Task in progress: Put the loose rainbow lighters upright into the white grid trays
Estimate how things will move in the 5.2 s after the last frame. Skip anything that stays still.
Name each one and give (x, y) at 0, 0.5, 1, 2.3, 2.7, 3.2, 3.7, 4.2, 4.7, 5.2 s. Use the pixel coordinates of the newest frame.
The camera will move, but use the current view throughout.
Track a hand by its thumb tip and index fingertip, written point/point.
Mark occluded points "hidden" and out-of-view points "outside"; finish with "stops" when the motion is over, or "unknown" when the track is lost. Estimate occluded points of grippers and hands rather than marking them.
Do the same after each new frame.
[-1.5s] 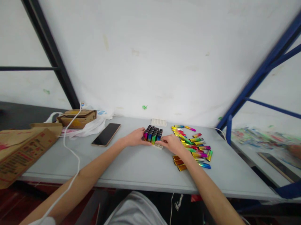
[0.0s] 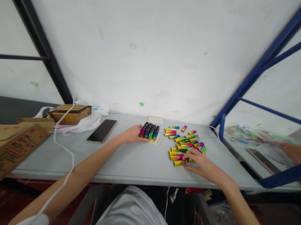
silver-gold rainbow lighter: (181, 162) (180, 137) (165, 125) (163, 133) (157, 136) (156, 134) (156, 134) (156, 134) hidden hidden
magenta-gold rainbow lighter: (177, 157) (177, 157) (177, 157) (177, 157) (177, 157) (177, 157) (177, 157) (176, 154) (176, 133) (173, 124)
left hand: (149, 141)/(142, 138) (148, 141)/(141, 138) (149, 141)/(144, 135) (150, 140)/(144, 132) (150, 140)/(145, 132) (113, 129)/(104, 122) (113, 127)/(108, 119) (134, 133)/(130, 120) (148, 140)/(148, 128) (148, 140)/(147, 130)
right hand: (186, 164)/(183, 162) (179, 137)/(178, 137) (164, 116)/(164, 128) (157, 134)/(159, 136) (155, 136)/(159, 140) (177, 128)/(178, 135) (178, 130)/(179, 137) (177, 158)/(176, 157) (178, 134)/(176, 133) (175, 115)/(174, 118)

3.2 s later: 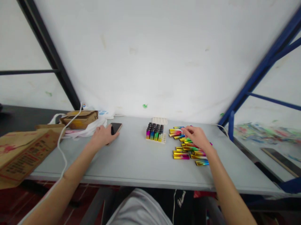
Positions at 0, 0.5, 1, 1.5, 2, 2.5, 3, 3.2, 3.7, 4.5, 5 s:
magenta-gold rainbow lighter: (181, 157) (181, 157) (182, 156) (180, 134) (176, 125) (171, 129) (170, 128) (168, 129) (165, 129) stops
red-gold rainbow lighter: hidden hidden hidden hidden hidden hidden hidden hidden hidden (173, 134) (179, 128)
left hand: (119, 132)/(110, 126) (118, 130)/(114, 122) (139, 136)/(134, 123) (153, 142)/(152, 130) stops
right hand: (182, 129)/(183, 136) (183, 131)/(184, 138) (184, 159)/(182, 159) (183, 134)/(180, 134) (178, 116)/(178, 118) (169, 123)/(171, 132) (169, 120)/(165, 127) (166, 124)/(165, 125) (165, 130)/(163, 127) (171, 135)/(170, 136) (172, 124)/(173, 127)

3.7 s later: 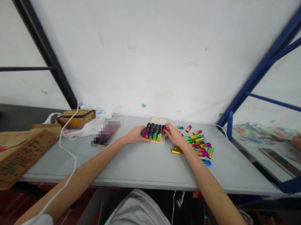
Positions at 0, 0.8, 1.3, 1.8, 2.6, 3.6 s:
red-gold rainbow lighter: hidden (172, 135) (178, 128) (174, 125) (172, 129) (164, 133)
right hand: (164, 130)/(162, 127) (170, 135)/(169, 136) (171, 124)/(172, 127) (171, 121)/(170, 128) (167, 126)/(168, 131) (165, 131)/(166, 135)

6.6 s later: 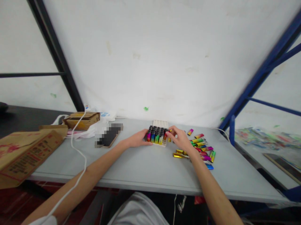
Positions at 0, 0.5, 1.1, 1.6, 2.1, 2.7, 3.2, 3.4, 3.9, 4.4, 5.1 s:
blue-gold rainbow lighter: hidden hidden (179, 139) (182, 130) (177, 131) (177, 131) (174, 131) (173, 132) (166, 135) (165, 138) (165, 138)
right hand: (167, 132)/(168, 133) (165, 135)/(167, 138) (176, 141)/(174, 139) (176, 127)/(174, 128) (176, 124)/(174, 131) (172, 128)/(175, 136) (173, 126)/(170, 131) (169, 130)/(172, 135) (164, 139)/(164, 136) (181, 132)/(180, 133) (180, 132)/(178, 133)

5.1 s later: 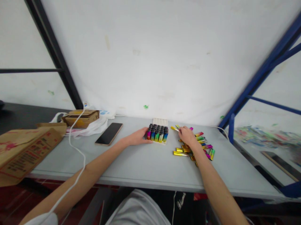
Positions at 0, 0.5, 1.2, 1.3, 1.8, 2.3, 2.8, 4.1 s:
white grid tray: (160, 122) (160, 122) (160, 122) (160, 122) (160, 122) (160, 122) (160, 122) (166, 134)
silver-gold rainbow lighter: (176, 129) (175, 123) (178, 125) (177, 127) (175, 128) (166, 136) (165, 137) hidden
right hand: (180, 131)/(178, 131) (180, 121)/(179, 124) (179, 119)/(176, 127) (177, 120)/(176, 130) (175, 120)/(171, 129) (164, 134)/(167, 134) (163, 140)/(169, 143) (174, 140)/(171, 141)

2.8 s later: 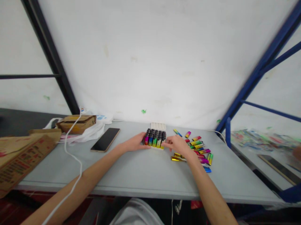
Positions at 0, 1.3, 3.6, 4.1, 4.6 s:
white grid tray filled with lighters: (155, 141) hidden (161, 125) stops
white grid tray: (158, 126) (164, 140) (161, 148) stops
blue-gold rainbow lighter: (178, 133) (178, 133) (169, 135) (160, 138) (156, 138)
right hand: (161, 146)/(168, 148) (172, 146)/(169, 147) (168, 127)/(168, 138) (159, 136)/(159, 134) (153, 139)/(154, 139)

